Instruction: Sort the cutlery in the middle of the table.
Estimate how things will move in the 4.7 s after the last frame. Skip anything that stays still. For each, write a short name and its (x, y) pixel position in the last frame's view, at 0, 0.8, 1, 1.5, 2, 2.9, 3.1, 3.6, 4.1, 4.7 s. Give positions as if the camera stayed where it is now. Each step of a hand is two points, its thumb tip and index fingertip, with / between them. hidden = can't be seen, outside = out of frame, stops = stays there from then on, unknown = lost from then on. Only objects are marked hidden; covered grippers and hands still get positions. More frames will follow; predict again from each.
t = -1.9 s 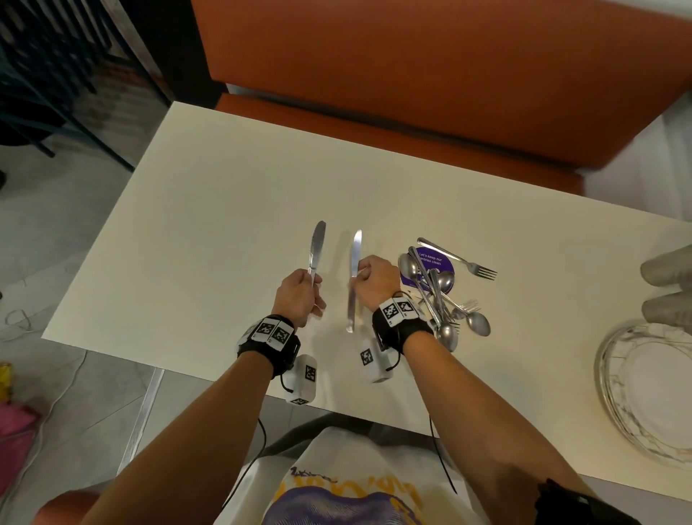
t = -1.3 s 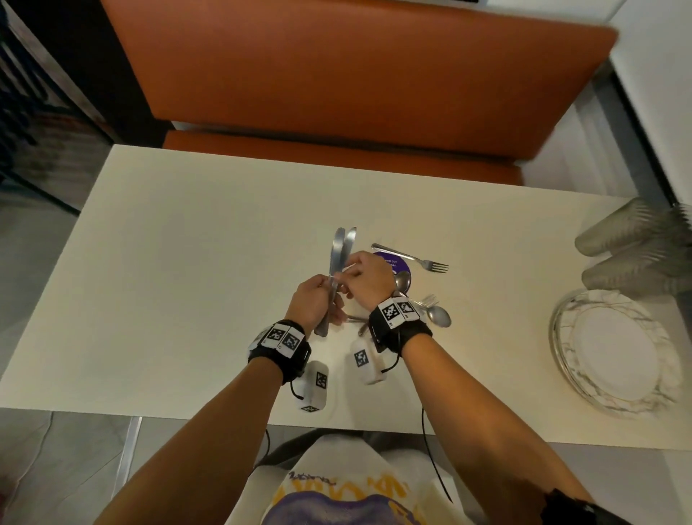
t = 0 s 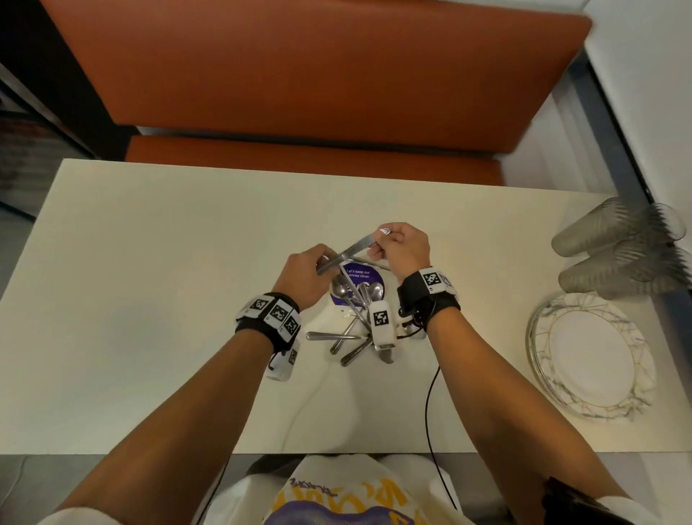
silver table knife: (348, 252) (348, 240) (353, 248) (366, 259) (364, 261) (351, 261) stops
silver spoon: hidden (347, 328) (347, 328) (347, 328) (347, 328) (347, 328) (365, 312) (391, 306) (382, 280) (340, 281)
silver fork: hidden (359, 271) (362, 280) (373, 286) stops
left hand: (333, 268)/(336, 263) (331, 244)/(337, 243) (338, 249)/(345, 248) (345, 258)/(349, 259) (340, 260)/(344, 259) (324, 302)/(311, 288) (347, 314)/(349, 298) (348, 321)/(354, 313) (349, 282)/(357, 278) (334, 291)/(344, 293)
right hand: (379, 237)/(379, 234) (368, 277)/(361, 272) (367, 284)/(364, 278) (386, 262)/(381, 258) (387, 265)/(384, 262) (375, 299)/(375, 299) (379, 302)/(377, 302) (425, 287)/(417, 286) (415, 242)/(408, 240) (426, 285)/(415, 281)

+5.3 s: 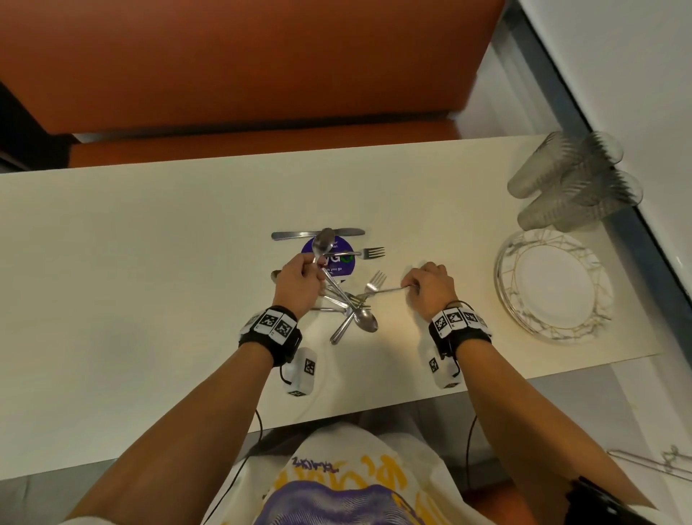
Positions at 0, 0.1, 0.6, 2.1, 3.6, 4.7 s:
silver spoon: (318, 253) (319, 247) (348, 260) (229, 276) (324, 265) (346, 236)
silver spoon: (391, 289) (394, 281) (358, 248) hidden hidden hidden
silver spoon: (349, 302) (349, 302) (349, 302) (349, 302) (349, 302) (365, 261)
left hand: (312, 265)/(320, 263) (310, 258)/(318, 256) (338, 260)/(351, 257) (227, 289)/(241, 292) (312, 277)/(324, 289) (334, 246)/(345, 261)
right hand: (414, 290)/(403, 287) (414, 282)/(402, 283) (361, 248)/(357, 236) (281, 276)/(280, 273) (354, 249)/(348, 245) (370, 267)/(380, 266)

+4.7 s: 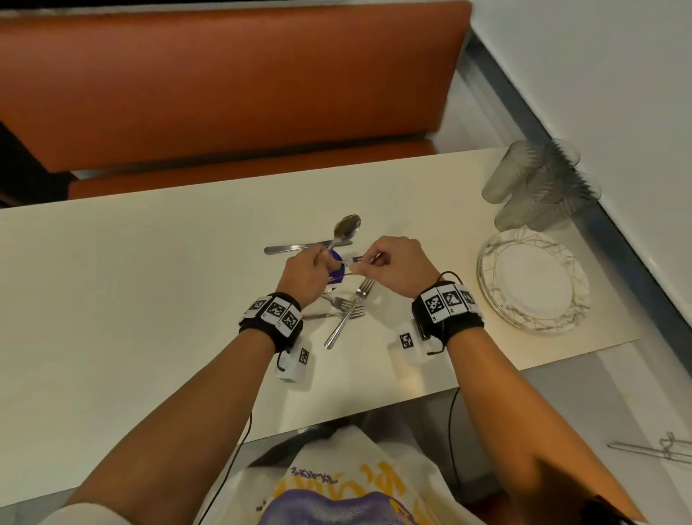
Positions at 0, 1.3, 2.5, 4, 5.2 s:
silver spoon: (333, 242) (330, 266) (327, 258) (317, 258) (317, 258)
left hand: (322, 253)/(334, 266) (325, 264)/(345, 268) (309, 270)/(312, 264) (296, 249)/(295, 249) (319, 282)/(321, 275)
right hand: (356, 268)/(366, 267) (351, 230)/(347, 218) (349, 250)/(344, 247) (336, 242)/(334, 240) (360, 256)/(362, 258)

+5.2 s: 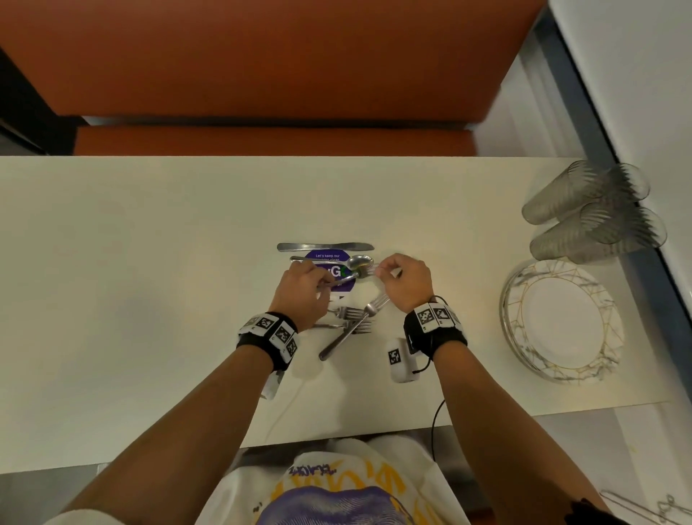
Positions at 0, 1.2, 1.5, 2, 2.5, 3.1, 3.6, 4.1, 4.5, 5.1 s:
silver fork: (344, 278) (256, 285) (286, 271) (311, 293) (308, 293) (313, 294) (334, 296) (333, 295) (324, 294) (308, 291)
silver fork: (336, 312) (320, 310) (302, 304) (327, 271) hidden hidden hidden hidden hidden hidden
silver fork: (354, 327) (354, 327) (354, 327) (354, 327) (354, 327) (349, 327) (328, 306) hidden hidden hidden
left hand: (326, 290)/(330, 282) (257, 289)/(272, 287) (282, 274)/(300, 275) (305, 290)/(326, 297) (304, 293)/(315, 305) (308, 296)/(318, 307) (324, 296)/(339, 305) (323, 294)/(335, 307) (318, 298)/(326, 311) (297, 296)/(312, 304)
right hand: (375, 269)/(378, 271) (352, 309)/(351, 307) (331, 285)/(333, 280) (333, 266)/(340, 245) (374, 275)/(373, 271) (379, 297)/(380, 296) (354, 267)/(359, 264) (358, 265)/(361, 252) (353, 270)/(356, 266) (358, 323)/(358, 323)

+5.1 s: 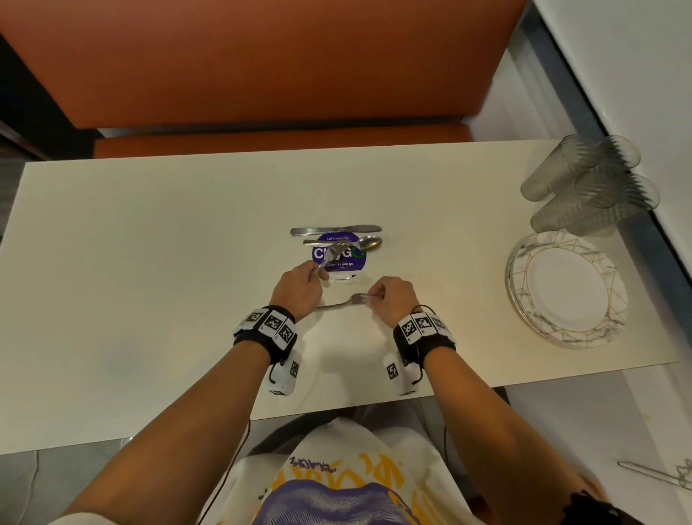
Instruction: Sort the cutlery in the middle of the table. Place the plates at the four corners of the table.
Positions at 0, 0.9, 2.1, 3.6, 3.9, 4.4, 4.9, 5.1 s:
silver fork: (323, 263) (345, 260) (350, 261) (364, 263) stops
silver fork: (344, 303) (350, 256) hidden hidden hidden hidden hidden hidden
white marble-rimmed plate: (568, 288) (568, 288) (568, 288) (554, 289) (523, 284) (403, 241) (382, 212) (412, 180)
left hand: (312, 273)/(327, 280) (330, 271)/(343, 280) (328, 270)/(329, 261) (529, 267)/(504, 255) (500, 256)/(480, 244) (353, 219)/(358, 225) (307, 202)/(305, 210) (295, 203)/(292, 205)
right hand: (371, 298)/(371, 298) (362, 241)/(365, 233) (376, 258)/(382, 257) (597, 281)/(611, 275) (570, 272)/(582, 269) (453, 226)/(465, 219) (443, 192)/(454, 186) (475, 161)/(473, 161)

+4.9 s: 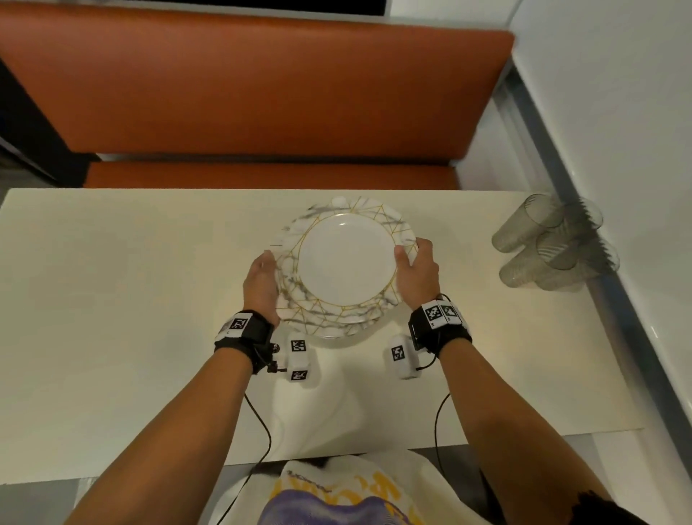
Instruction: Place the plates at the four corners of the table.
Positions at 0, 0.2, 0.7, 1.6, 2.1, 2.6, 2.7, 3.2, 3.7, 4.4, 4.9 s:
white marble-rimmed plate: (346, 260) (377, 230) (402, 234) stops
white marble-rimmed plate: hidden (311, 257) (267, 251) (310, 263) (336, 304) (400, 371) (407, 379) (416, 383) (422, 384) (389, 397) (389, 397)
white marble-rimmed plate: hidden hidden hidden hidden hidden (272, 369) (269, 376) (272, 374) (276, 370) (242, 347) (243, 229)
white marble-rimmed plate: hidden hidden hidden hidden hidden hidden hidden hidden hidden (201, 380) (150, 344)
left hand: (269, 249)/(271, 253) (257, 248)/(257, 248) (194, 262)/(195, 261) (237, 264)/(234, 266) (249, 288)/(248, 299) (206, 351)/(205, 353) (201, 355)/(205, 356) (203, 355)/(210, 353) (211, 352)/(205, 352) (115, 357)/(154, 346) (49, 354)/(91, 358)
right hand: (403, 248)/(416, 240) (435, 219)/(436, 217) (441, 249)/(444, 247) (427, 248)/(433, 237) (367, 281)/(387, 260) (440, 365)/(456, 359) (448, 377)/(465, 372) (448, 385)/(475, 385) (458, 380)/(488, 376) (295, 321)/(310, 301) (289, 232)/(300, 224)

